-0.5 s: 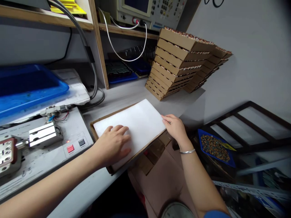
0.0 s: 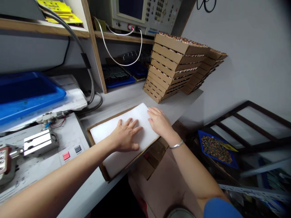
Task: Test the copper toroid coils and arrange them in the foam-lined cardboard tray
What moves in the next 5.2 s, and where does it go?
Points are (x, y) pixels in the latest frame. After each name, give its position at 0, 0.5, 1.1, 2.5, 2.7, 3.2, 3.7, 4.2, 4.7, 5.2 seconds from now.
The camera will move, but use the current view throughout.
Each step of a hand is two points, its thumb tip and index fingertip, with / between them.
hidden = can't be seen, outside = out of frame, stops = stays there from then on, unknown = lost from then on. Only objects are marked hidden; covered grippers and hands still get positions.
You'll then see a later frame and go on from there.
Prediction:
left hand: (138, 147)/(143, 128) (137, 148)/(139, 126) (126, 157)/(122, 127) (112, 173)/(118, 132) (99, 179)/(102, 146) unknown
right hand: (149, 119)/(146, 113) (138, 118)/(137, 112) (137, 136)/(136, 116) (147, 141)/(141, 125) (122, 139)/(115, 126) unknown

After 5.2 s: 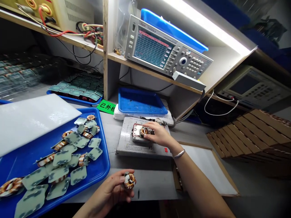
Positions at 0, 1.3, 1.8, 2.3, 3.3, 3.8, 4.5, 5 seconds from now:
copper toroid coil: (145, 131) (143, 130) (180, 137) (178, 145) stops
copper toroid coil: (130, 180) hidden (129, 175) (127, 175) (147, 129) (142, 129) (178, 129) (186, 147)
right hand: (144, 136)/(142, 127) (144, 131)/(141, 126) (183, 140)/(180, 132) (182, 149)/(178, 142) (147, 133)/(143, 126) (144, 131)/(140, 126) (177, 133)/(178, 123) (188, 149)/(184, 143)

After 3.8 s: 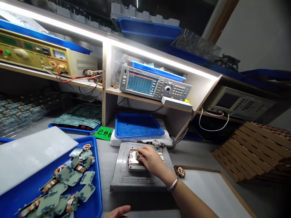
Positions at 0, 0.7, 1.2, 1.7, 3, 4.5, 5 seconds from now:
copper toroid coil: (139, 155) (174, 151) (189, 172) hidden (187, 172) stops
copper toroid coil: hidden hidden hidden hidden (140, 159) (140, 157) (198, 166)
right hand: (140, 158)/(136, 152) (174, 156)/(173, 144) (191, 175)/(185, 168) (182, 169)/(177, 160) (141, 163)/(138, 156) (140, 160)/(137, 153) (197, 169)/(194, 155)

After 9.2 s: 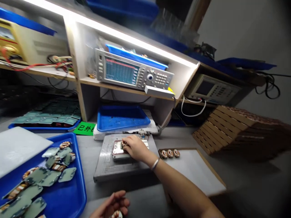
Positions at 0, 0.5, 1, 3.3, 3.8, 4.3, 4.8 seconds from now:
copper toroid coil: (124, 145) (185, 148) (183, 153) hidden (183, 154) stops
copper toroid coil: hidden outside outside (166, 141) (171, 163) (169, 165) (169, 165)
right hand: (124, 148)/(121, 143) (186, 151)/(183, 144) (185, 156)/(180, 150) (165, 146)/(163, 139) (174, 167)/(170, 160) (172, 168)/(167, 162) (134, 180)/(126, 174)

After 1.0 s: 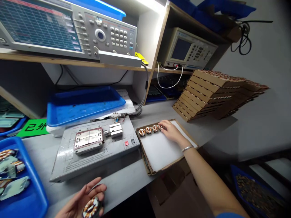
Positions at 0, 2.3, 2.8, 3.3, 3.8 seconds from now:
copper toroid coil: (91, 208) (136, 120) (147, 140) (144, 142) (145, 142)
left hand: (92, 189)/(99, 179) (72, 199)/(81, 188) unknown
right hand: (162, 129)/(158, 125) (134, 126)/(130, 119) (149, 143)/(145, 137) (147, 144)/(142, 140) (91, 175)/(79, 171)

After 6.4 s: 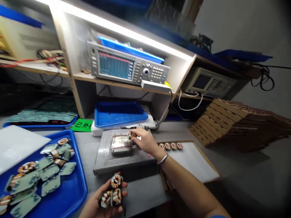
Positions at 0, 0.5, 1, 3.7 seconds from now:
copper toroid coil: (131, 135) (174, 155) stops
copper toroid coil: (116, 180) (118, 180) (121, 180) (187, 146)
left hand: (117, 181)/(117, 173) (120, 186)/(120, 178) (120, 183)/(124, 176) (117, 191)/(115, 179)
right hand: (134, 139)/(131, 132) (175, 158)/(171, 151) (171, 159)/(167, 147) (186, 147)/(183, 140)

